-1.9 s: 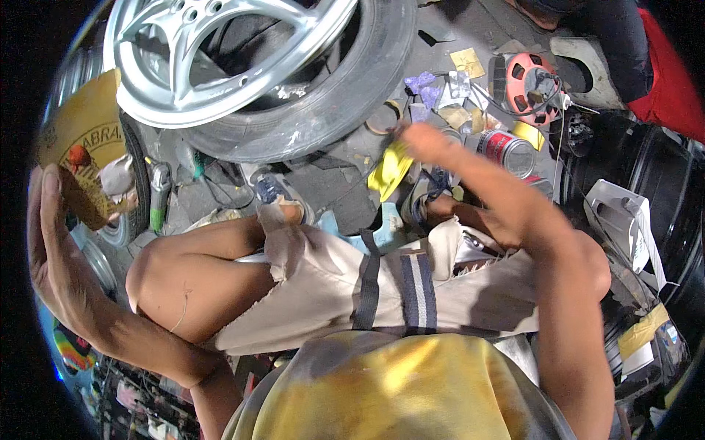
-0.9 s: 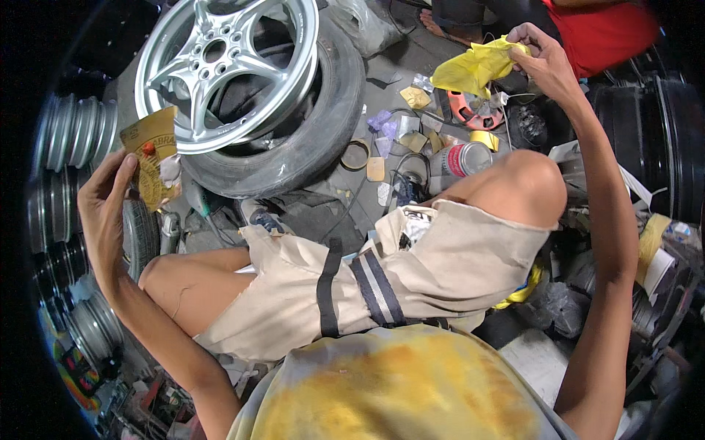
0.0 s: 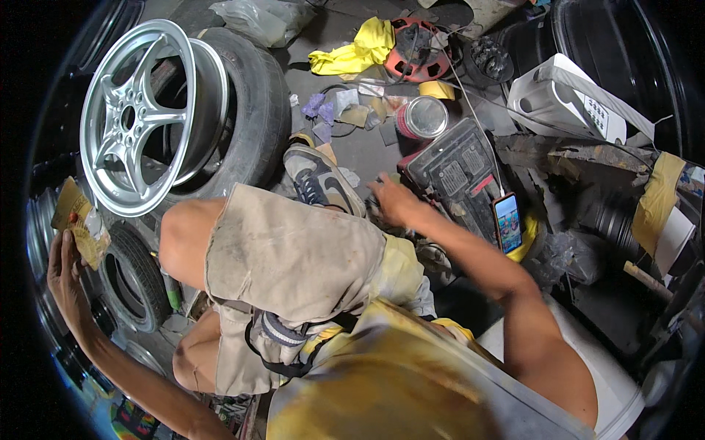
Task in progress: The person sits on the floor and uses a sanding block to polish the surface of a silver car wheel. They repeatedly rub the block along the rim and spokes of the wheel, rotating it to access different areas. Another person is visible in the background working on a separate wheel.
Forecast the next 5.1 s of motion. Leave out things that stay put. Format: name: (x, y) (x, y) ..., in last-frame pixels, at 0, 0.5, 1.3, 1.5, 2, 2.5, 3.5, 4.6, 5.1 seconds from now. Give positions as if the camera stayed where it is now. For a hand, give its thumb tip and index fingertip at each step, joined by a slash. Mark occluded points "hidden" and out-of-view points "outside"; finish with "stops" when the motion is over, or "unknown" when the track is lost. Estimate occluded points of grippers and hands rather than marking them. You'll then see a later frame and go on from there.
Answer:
yellow sandpaper piece with putty: (83, 223) (88, 204) (77, 180) (78, 182) (88, 188) (90, 142) (74, 228) (153, 141) (149, 152)
small metal putty blade: hidden hidden hidden hidden (385, 161) (478, 176) (189, 43) (165, 106) (159, 136)
left hand: (65, 243)/(63, 228) (72, 223)/(72, 206) (56, 208)/(52, 188) (60, 199)/(61, 185) (76, 211)/(80, 202) (82, 168)/(91, 159) (76, 246)/(79, 242) (145, 153)/(157, 146) (137, 157)/(150, 150)
right hand: (377, 202)/(375, 191) (404, 254)/(408, 245) (379, 212)/(380, 203) (380, 212)/(384, 206) (380, 170)/(377, 164) (484, 179)/(480, 183) (191, 46)/(194, 43) (179, 93)/(165, 90) (171, 131)/(154, 126)

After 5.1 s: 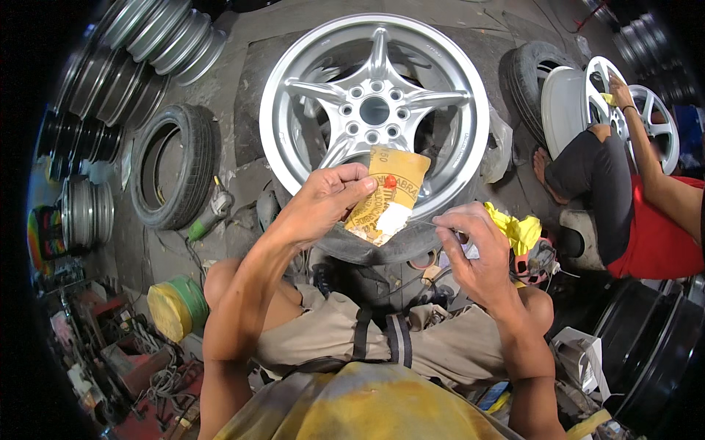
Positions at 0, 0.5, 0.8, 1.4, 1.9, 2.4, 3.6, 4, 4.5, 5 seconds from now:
yellow sandpaper piece with putty: (387, 195) (388, 199) (391, 201) (397, 184) (394, 175) (407, 184) (401, 178) (400, 153) (401, 153) (404, 164)
small metal putty blade: (431, 223) (411, 233) (416, 238) (470, 211) (453, 206) (456, 198) (492, 194) (422, 190) (421, 192) (417, 192)
left hand: (373, 183)/(382, 188) (379, 186)/(384, 194) (382, 188)/(387, 196) (382, 188)/(379, 181) (378, 184)/(374, 168) (389, 195)/(389, 179) (375, 191)/(376, 189) (373, 172)/(375, 166) (371, 174)/(375, 169) (376, 178)/(377, 175)
right hand: (442, 234)/(443, 220) (433, 241)/(430, 230) (429, 249)/(427, 239) (455, 220)/(463, 220) (461, 202)/(454, 198) (457, 203)/(453, 200) (495, 188)/(492, 183) (430, 224)/(434, 210) (424, 225)/(425, 207) (435, 213)/(435, 194)

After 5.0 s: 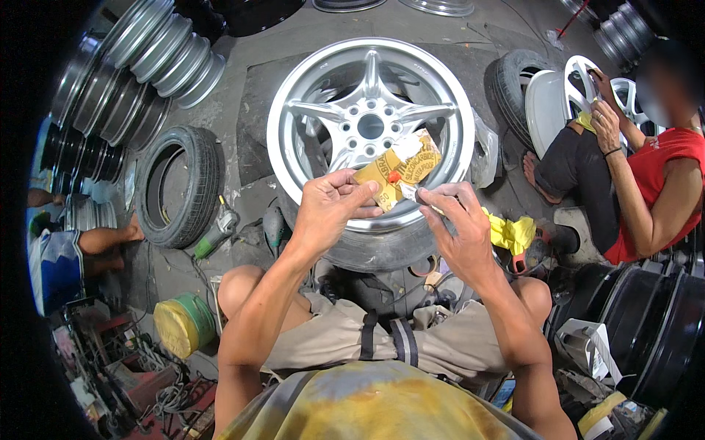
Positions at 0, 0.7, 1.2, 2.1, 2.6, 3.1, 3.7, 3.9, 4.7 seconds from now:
small metal putty blade: (412, 194) (412, 194) (399, 203) (405, 202) (414, 192) (414, 193) (407, 201) (403, 204) (403, 211)
right hand: (430, 211)/(427, 193) (429, 210)/(427, 196) (420, 221)/(415, 204) (426, 219)/(422, 203) (431, 211)/(428, 199) (427, 214)/(422, 202) (429, 218)/(424, 200) (426, 221)/(420, 205) (420, 217)/(412, 212)

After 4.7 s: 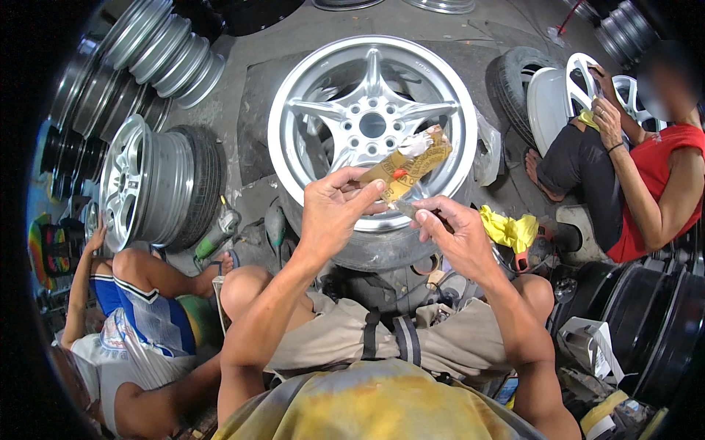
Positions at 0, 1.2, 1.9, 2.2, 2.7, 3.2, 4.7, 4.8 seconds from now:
yellow sandpaper piece with putty: (408, 166) (404, 164) (411, 169) (404, 161) (383, 149) (374, 187) (410, 165) (413, 168)
small metal putty blade: (405, 209) (401, 206) (408, 207) (409, 200) (401, 217) (442, 218) (419, 206) (416, 207)
left hand: (381, 183)/(382, 175) (377, 183)/(379, 172) (383, 186)/(384, 176) (378, 182)/(380, 173) (360, 172)/(357, 166) (350, 200)/(358, 184) (382, 178)/(385, 169) (385, 178)/(386, 170)
right hand: (422, 215)/(415, 210) (426, 221)/(418, 204) (426, 215)/(418, 208) (427, 218)/(420, 199) (425, 234)/(416, 214) (460, 229)/(455, 216) (441, 219)/(436, 204) (438, 221)/(434, 206)

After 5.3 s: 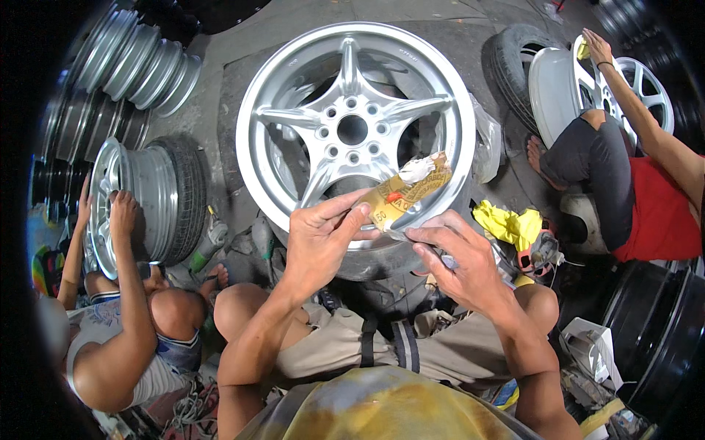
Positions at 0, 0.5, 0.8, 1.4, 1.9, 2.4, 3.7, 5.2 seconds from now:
yellow sandpaper piece with putty: (403, 191) (409, 199) (401, 188) (393, 188) (393, 190) (397, 196) (398, 192) (392, 180)
small metal putty blade: (399, 234) (406, 231) (401, 234) (433, 196) (409, 227) (410, 215) (400, 234) (399, 232)
right hand: (422, 249)/(418, 233) (426, 241)/(420, 233) (424, 246)/(419, 234) (449, 217)/(451, 199) (432, 244)/(429, 226) (432, 235)/(430, 214) (422, 250)/(418, 234) (423, 248)/(416, 231)

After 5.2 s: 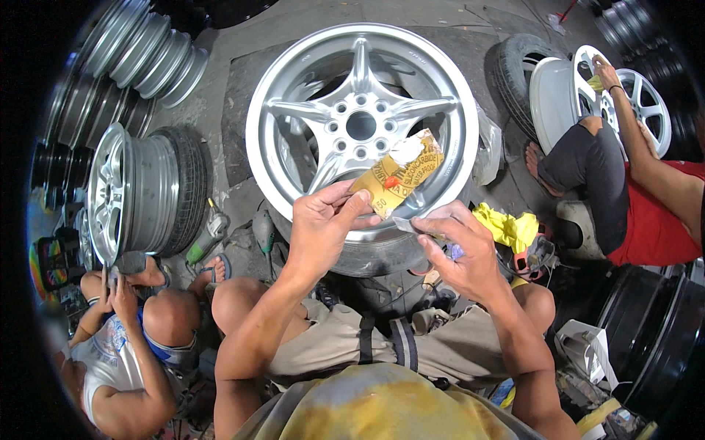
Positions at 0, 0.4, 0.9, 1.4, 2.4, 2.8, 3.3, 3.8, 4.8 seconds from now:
yellow sandpaper piece with putty: (399, 174) (405, 180) (408, 182) (403, 175) (406, 179) (409, 184) (393, 170) (391, 164) (300, 105)
small metal putty blade: (404, 224) (404, 218) (410, 217) (410, 212) (403, 221) (403, 226) (401, 221) (412, 205) (449, 155)
left hand: (369, 192)/(374, 183) (370, 196)/(378, 181) (372, 197)/(381, 182) (372, 193)/(381, 183) (371, 195)/(379, 180) (373, 199)/(382, 186) (363, 196)/(368, 197) (365, 186)/(372, 182) (289, 146)/(298, 141)
right hand: (426, 241)/(421, 223) (426, 236)/(421, 219) (430, 228)/(424, 217) (429, 231)/(424, 216) (427, 234)/(419, 219) (421, 237)/(415, 229) (425, 237)/(419, 220) (435, 223)/(431, 209) (458, 174)/(459, 161)

